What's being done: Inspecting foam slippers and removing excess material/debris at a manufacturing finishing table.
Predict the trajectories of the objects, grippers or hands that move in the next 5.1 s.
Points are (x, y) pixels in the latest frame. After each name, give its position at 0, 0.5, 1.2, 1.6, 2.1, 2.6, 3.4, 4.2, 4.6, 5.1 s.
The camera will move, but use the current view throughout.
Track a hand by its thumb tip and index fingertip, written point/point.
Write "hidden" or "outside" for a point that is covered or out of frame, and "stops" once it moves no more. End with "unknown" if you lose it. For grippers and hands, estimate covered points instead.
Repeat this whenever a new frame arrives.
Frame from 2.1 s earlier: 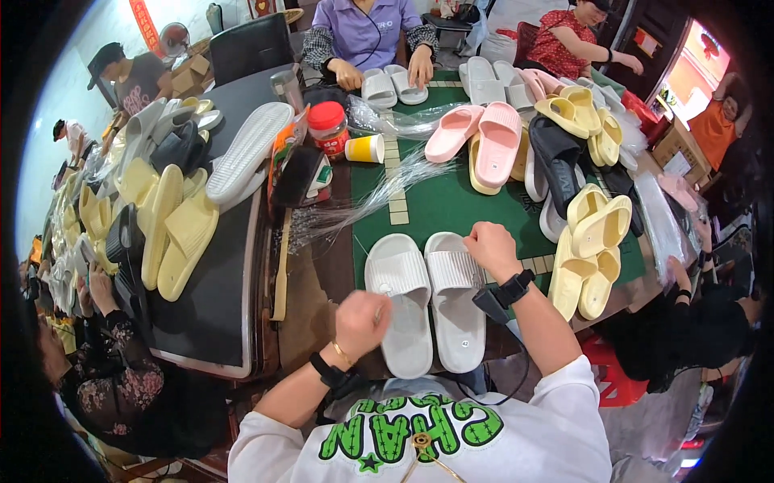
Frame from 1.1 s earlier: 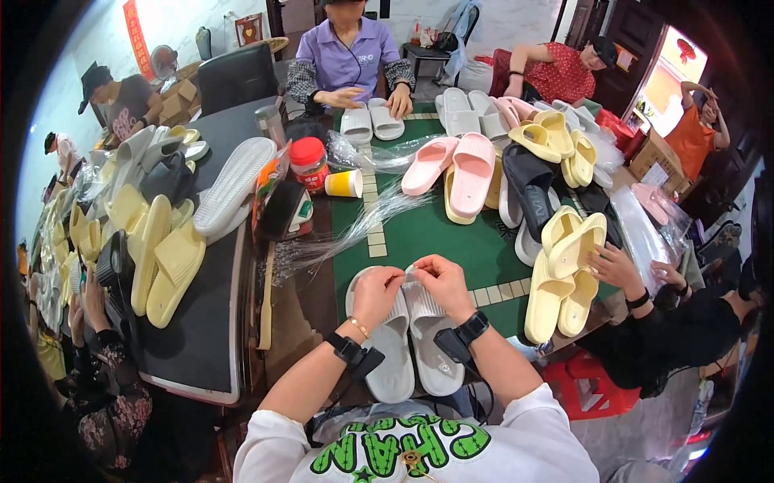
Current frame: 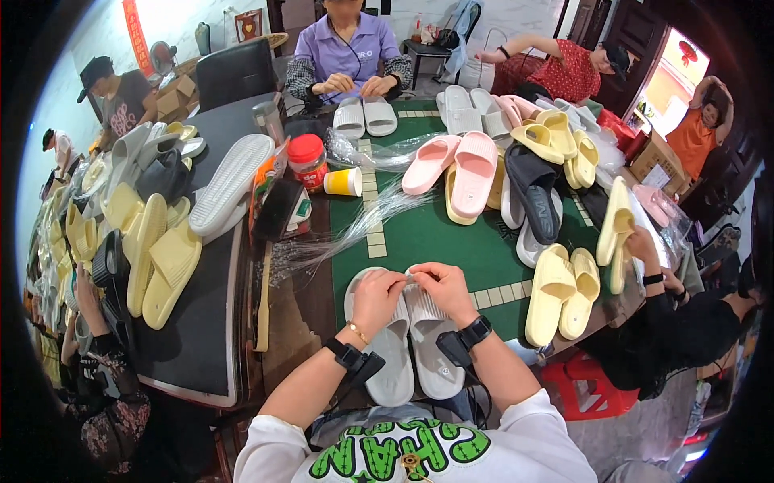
light grey foam slipper: (387, 343) (387, 343) (387, 343) (387, 343) (387, 343) (383, 335) (574, 211) stops
light grey foam slipper: (433, 337) (433, 337) (433, 337) (435, 331) (437, 325) (463, 300) (608, 243) stops
black foam slipper: (108, 266) (108, 266) (108, 266) (108, 266) (108, 266) (108, 266) (121, 258) (101, 260) (355, 279) (399, 338)
black foam slipper: hidden hidden (118, 325) (118, 325) (118, 325) hidden hidden (127, 341) (376, 365) (455, 312)
left hand: (401, 282)/(401, 279) (402, 283)/(402, 279) (408, 284)/(408, 283) (363, 255)/(351, 225) (151, 244)/(119, 221) (122, 308)/(121, 298) (130, 286)/(112, 277) (108, 298)/(103, 277) (329, 328)/(337, 320) (330, 299)/(309, 257)
right hand: (417, 275)/(412, 271) (416, 278)/(412, 273) (419, 281)/(422, 281) (438, 279)/(438, 261) (459, 327)/(467, 294) (491, 291)/(495, 266) (577, 276)/(585, 262) (491, 285)/(488, 276) (425, 384)/(402, 340) (489, 307)/(490, 292)

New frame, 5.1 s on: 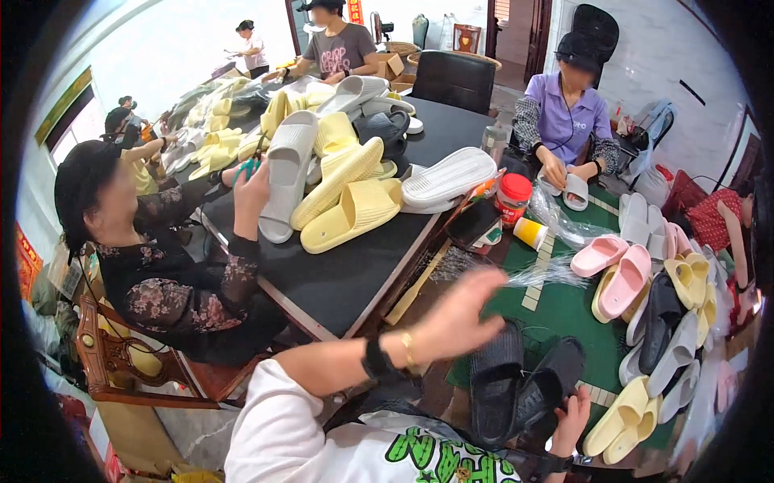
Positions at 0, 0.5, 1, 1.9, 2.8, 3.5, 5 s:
black foam slipper: (496, 382) (496, 382) (496, 382) (493, 359) (677, 353) stops
black foam slipper: (547, 386) (543, 384) (541, 387) (540, 378) (695, 362) stops
yellow foam slipper: (337, 182) (345, 165) (320, 126) (502, 348) (526, 338) (502, 363) (484, 372)
yellow foam slipper: (336, 139) (334, 138) (361, 141) (507, 384) (547, 364) (517, 384) (526, 383)
left hand: (498, 319)/(505, 278) (330, 192)/(317, 180) (305, 164)/(295, 153) (445, 364)/(453, 343) (477, 334)/(494, 336) (476, 352)/(497, 382) (455, 377)/(458, 341)
right hand: (574, 397)/(581, 386) (567, 395)/(570, 387) (567, 395)/(569, 388) (509, 372)/(526, 377) (526, 403)/(537, 363) (527, 392)/(548, 371) (523, 417)/(545, 395)

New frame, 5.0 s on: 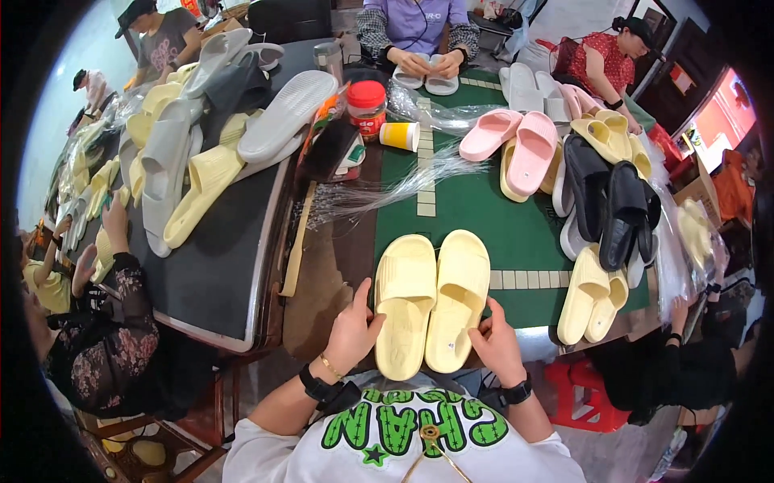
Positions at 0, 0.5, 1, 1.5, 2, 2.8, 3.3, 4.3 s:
thin clear plastic tie: hidden hidden hidden (304, 196) (406, 260) (427, 338) (419, 375) (427, 353)
left hand: (382, 320)/(365, 281) (375, 289)/(371, 270) (335, 205)/(331, 204) (280, 170)/(285, 174) (381, 250)/(382, 245) (394, 345)/(400, 340) (384, 396)/(393, 392) (395, 374)/(396, 370)
right hand: (476, 332)/(489, 300) (478, 331)/(489, 305) (484, 332)/(492, 311) (490, 321)/(495, 302) (490, 326)/(497, 299) (448, 357)/(449, 354) (436, 383)/(439, 378) (448, 355)/(452, 352)

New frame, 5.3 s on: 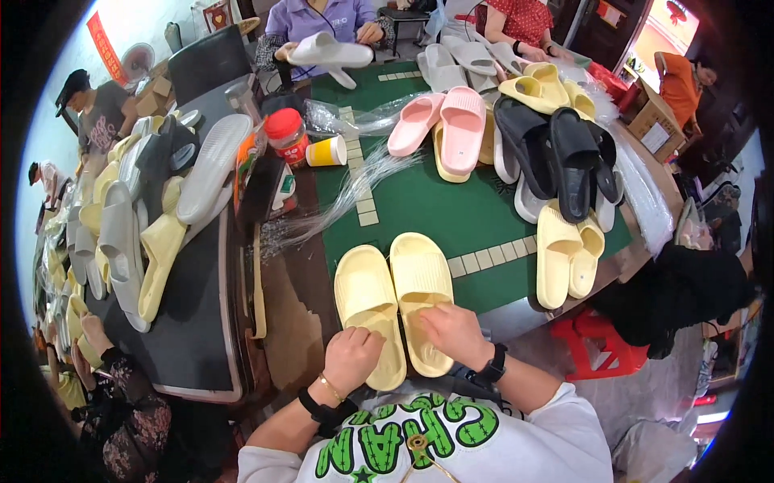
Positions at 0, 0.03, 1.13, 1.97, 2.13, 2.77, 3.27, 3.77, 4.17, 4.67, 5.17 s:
thin clear plastic tie: (400, 324) (401, 322) (413, 301) (399, 292) (386, 277) (388, 252) (386, 258) (386, 258) (386, 257) (377, 259) (378, 257)
left hand: (380, 342)/(375, 345) (380, 341)/(375, 345) (387, 322)/(381, 323) (365, 322)/(363, 317) (333, 277)/(328, 277) (374, 254)/(371, 248) (377, 258)/(375, 255) unknown
right hand: (426, 323)/(422, 316) (427, 318)/(422, 311) (449, 300)/(446, 291) (427, 243)/(432, 243) (427, 241)/(434, 243) (401, 246)/(403, 243) (392, 259)/(394, 256) (392, 262)/(393, 258) (391, 263)/(393, 259) (382, 263)/(383, 260) (383, 260)/(385, 257)

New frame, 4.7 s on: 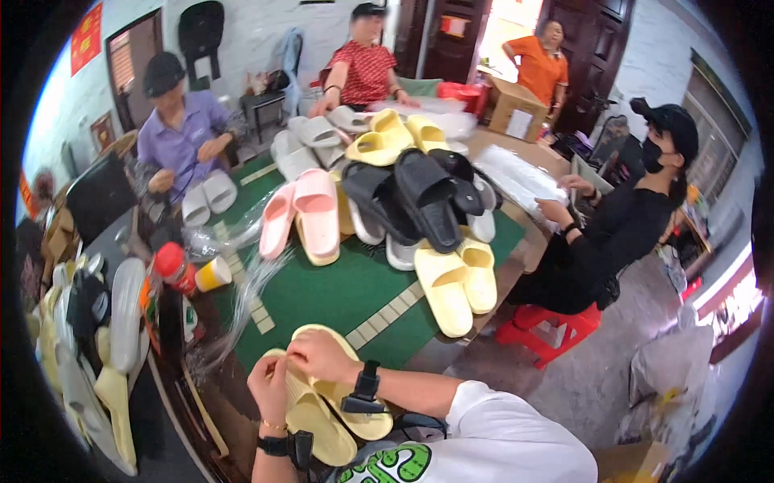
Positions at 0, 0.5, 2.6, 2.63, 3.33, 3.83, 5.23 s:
yellow foam slipper: (312, 417) (312, 417) (303, 402) (301, 404) (406, 215) stops
yellow foam slipper: (347, 386) (347, 386) (336, 367) (332, 367) (458, 213) stops
light grey foam slipper: (79, 392) (79, 392) (77, 384) (73, 386) (270, 389) (363, 405) (287, 424)
light grey foam slipper: hidden hidden hidden hidden hidden (314, 334) (366, 352)
left hand: (283, 361)/(281, 361) (284, 356)/(282, 357) (95, 409)/(80, 394) (94, 411)/(79, 396) (256, 431)/(261, 416) (325, 405)/(336, 398) (219, 395)/(216, 372)
right hand: (293, 357)/(294, 354) (294, 354)/(295, 350) (311, 401)/(329, 390) (309, 396)/(328, 387) (381, 251)/(394, 254) (331, 332)/(342, 343) (379, 297)/(381, 308)

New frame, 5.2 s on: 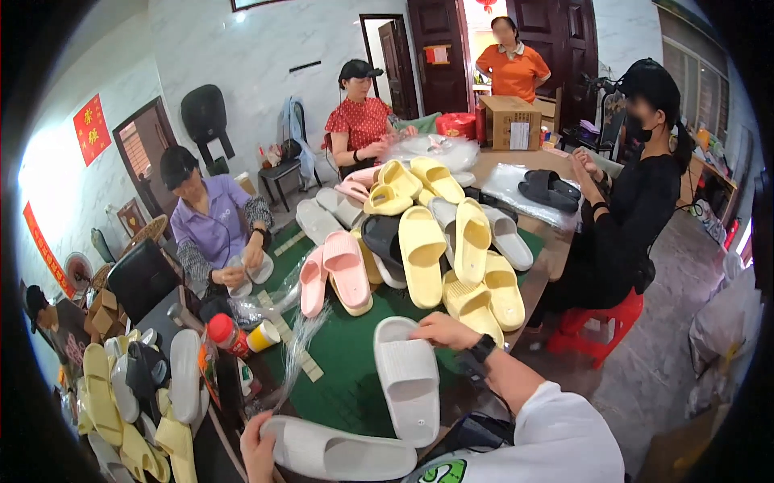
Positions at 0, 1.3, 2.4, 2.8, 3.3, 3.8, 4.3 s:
light grey foam slipper: (337, 450) (342, 424) stops
light grey foam slipper: (406, 380) (374, 398) stops
thin clear plastic tie: hidden (370, 416) (392, 445) (380, 429) (354, 405) (359, 386) (346, 372)
left hand: (275, 431)/(272, 412) (395, 426)/(396, 419) (363, 448)/(373, 461) (358, 435)/(360, 448) (311, 418)/(311, 420) (311, 394)/(306, 392) (313, 384)/(304, 380)
right hand: (410, 330)/(415, 339) (353, 405)/(341, 401) (420, 436)/(423, 433) (407, 426)/(414, 423) (395, 382)/(383, 378) (375, 343)/(377, 333) (357, 349)/(358, 342)

